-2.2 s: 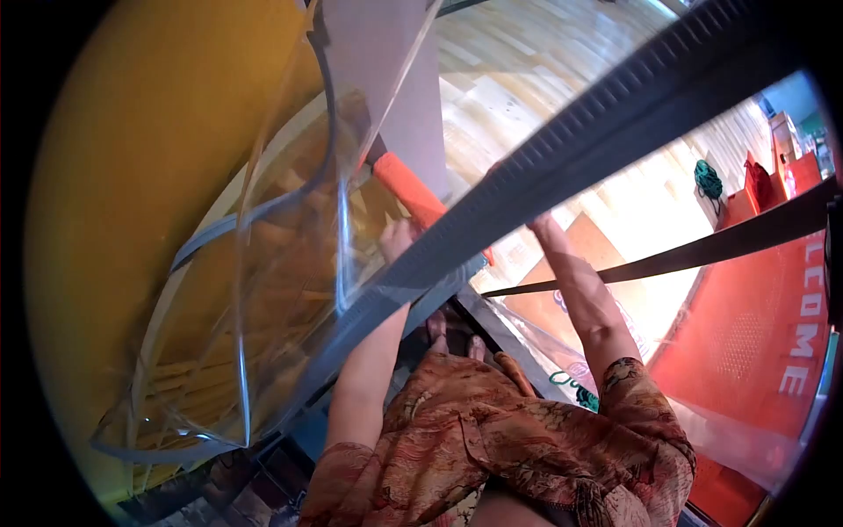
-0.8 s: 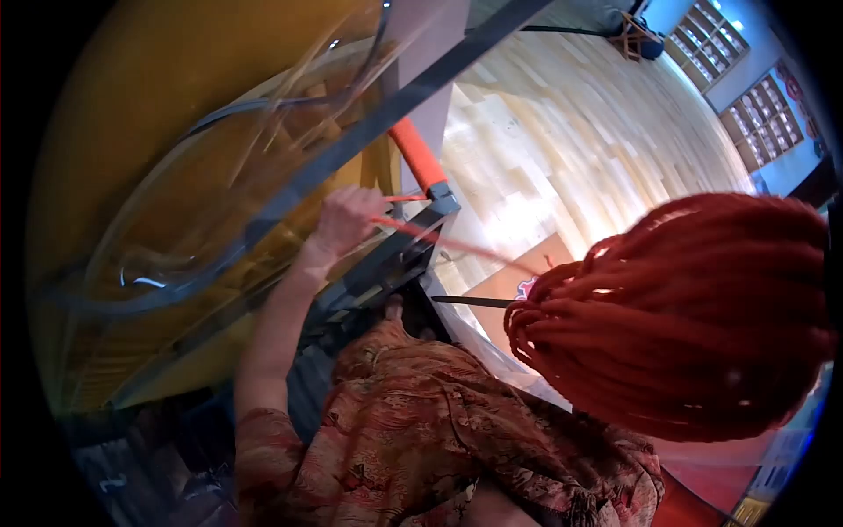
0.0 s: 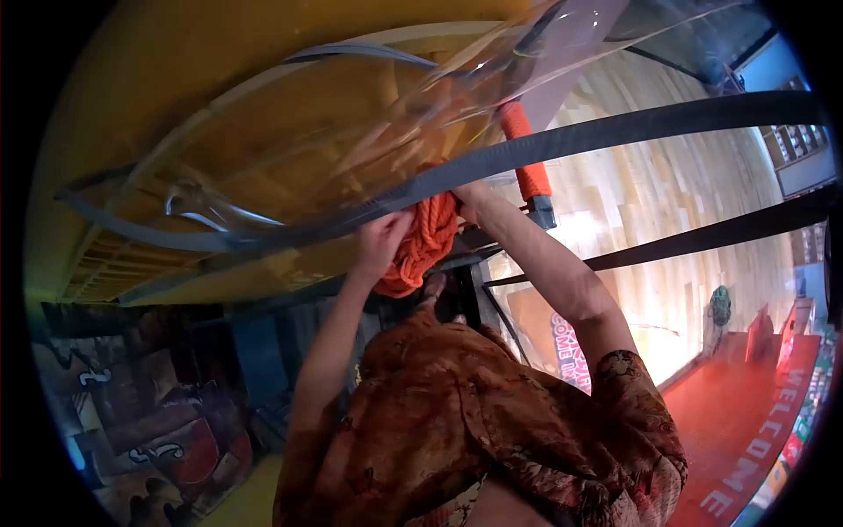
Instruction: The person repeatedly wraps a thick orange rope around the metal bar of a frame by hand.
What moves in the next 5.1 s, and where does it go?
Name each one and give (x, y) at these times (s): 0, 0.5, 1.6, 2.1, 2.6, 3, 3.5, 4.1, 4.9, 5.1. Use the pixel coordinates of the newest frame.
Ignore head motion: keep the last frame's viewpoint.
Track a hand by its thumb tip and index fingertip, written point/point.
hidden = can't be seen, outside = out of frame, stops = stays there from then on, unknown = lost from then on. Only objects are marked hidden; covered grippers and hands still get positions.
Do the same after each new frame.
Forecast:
coiled thick orange rope: (421, 235) (462, 203) (583, 196) (775, 315) (724, 456) (750, 375) (387, 257) (435, 240) (539, 176) (544, 171)
left hand: (402, 216)/(403, 215) (489, 168)/(494, 159) (495, 156)/(501, 161) (594, 274)/(613, 224) (591, 271)/(608, 235) (459, 160)/(474, 162) (314, 209)/(323, 204) (473, 184)/(469, 170) (532, 149)/(537, 156) (544, 153)/(549, 160)
right hand: (426, 175)/(421, 176) (498, 146)/(498, 150) (624, 165)/(619, 162) (811, 354)/(820, 347) unknown

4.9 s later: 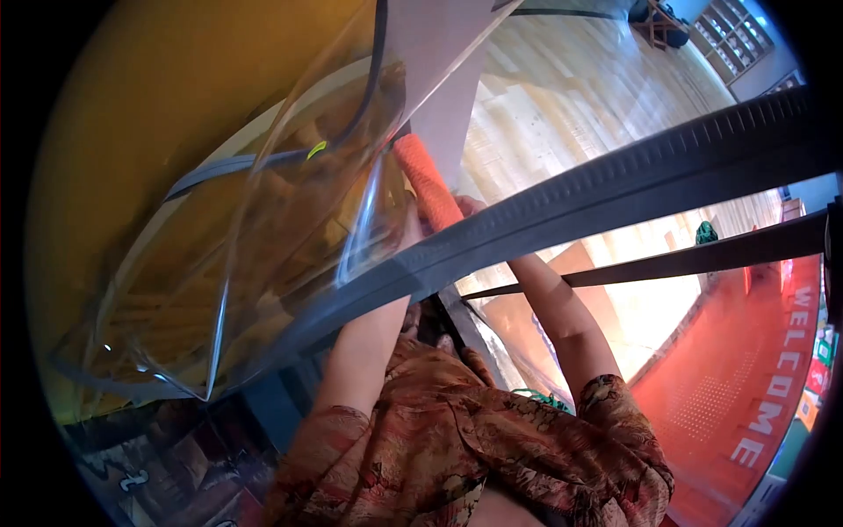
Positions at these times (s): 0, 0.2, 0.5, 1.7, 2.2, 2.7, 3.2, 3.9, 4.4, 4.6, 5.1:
coiled thick orange rope: (462, 207) (466, 200) (514, 235) (717, 450) (718, 400) (527, 329) (457, 342) (355, 370) (337, 351) (291, 340) (299, 261)
left hand: (441, 189)/(449, 194) (454, 190)/(463, 194) (408, 193)/(409, 194) (528, 300)/(525, 298) (319, 261)/(316, 250) (414, 342)/(411, 320) (295, 327)/(322, 307) (322, 365)/(339, 356) (288, 321)/(288, 310) (245, 311)/(239, 299) (298, 249)/(297, 233)
right hand: (450, 203)/(455, 186) (462, 199)/(471, 180) (568, 167)/(566, 163) unknown

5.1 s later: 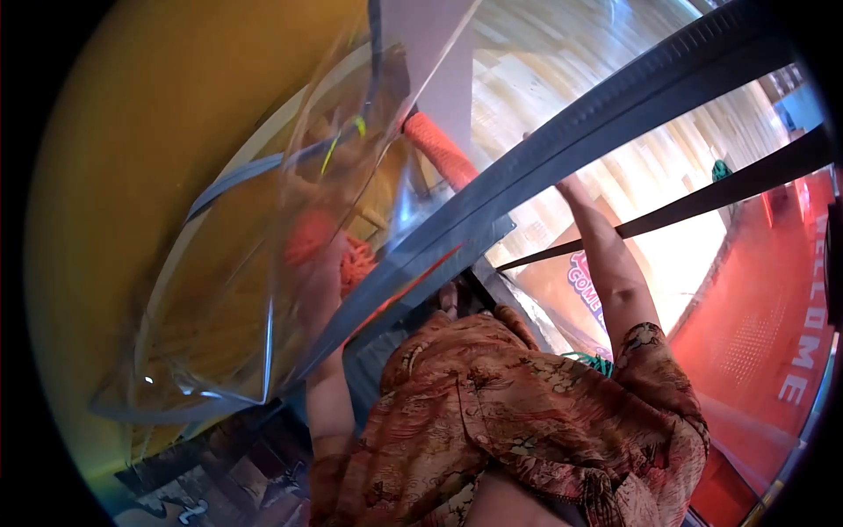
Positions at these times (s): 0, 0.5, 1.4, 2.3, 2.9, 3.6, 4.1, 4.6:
coiled thick orange rope: (332, 253) (463, 216) (676, 171) (768, 327) (769, 285) (765, 294) (773, 311) (773, 326)
left hand: (330, 240)/(325, 225) (433, 173)/(461, 170) (494, 197)/(496, 201) (659, 353)/(665, 326) (674, 272)/(671, 259) (590, 264)/(586, 263) (495, 302)/(490, 302) (645, 215)/(663, 200)
right hand: (529, 135)/(527, 147) (490, 191)/(486, 173) (724, 150)/(718, 150) unknown

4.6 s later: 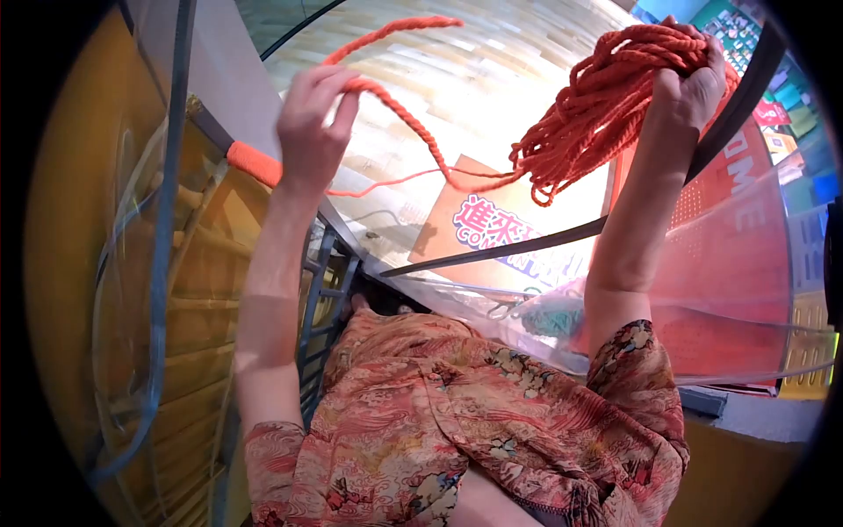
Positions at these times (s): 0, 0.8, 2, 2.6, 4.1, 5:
coiled thick orange rope: (606, 105) (559, 110) (356, 113) (350, 120) (215, 493) (247, 389)
left hand: (361, 99)/(362, 76) (474, 213)/(468, 210) (358, 46)/(412, 67) (360, 171)/(362, 153) outside/(138, 479) (198, 400)/(186, 343)
right hand: (723, 45)/(713, 45) (666, 11)/(654, 11) (431, 21)/(369, 30) (279, 111)/(296, 122) (409, 256)/(414, 250) (292, 362)/(292, 358)

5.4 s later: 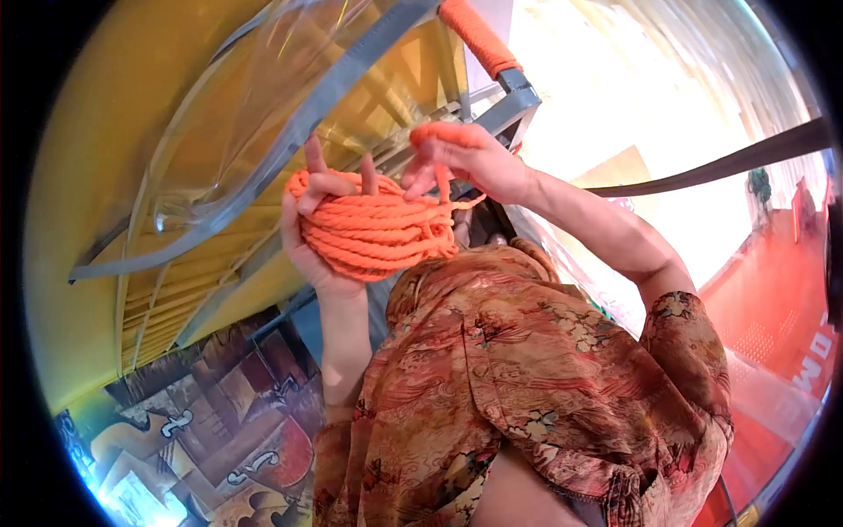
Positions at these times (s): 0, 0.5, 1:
coiled thick orange rope: (369, 227) (368, 231) (409, 188)
left hand: (287, 197)/(315, 138) (253, 188)/(264, 193) (323, 142)/(355, 128)
right hand: (428, 149)/(415, 161) (413, 224)/(390, 230) (448, 209)/(423, 196)

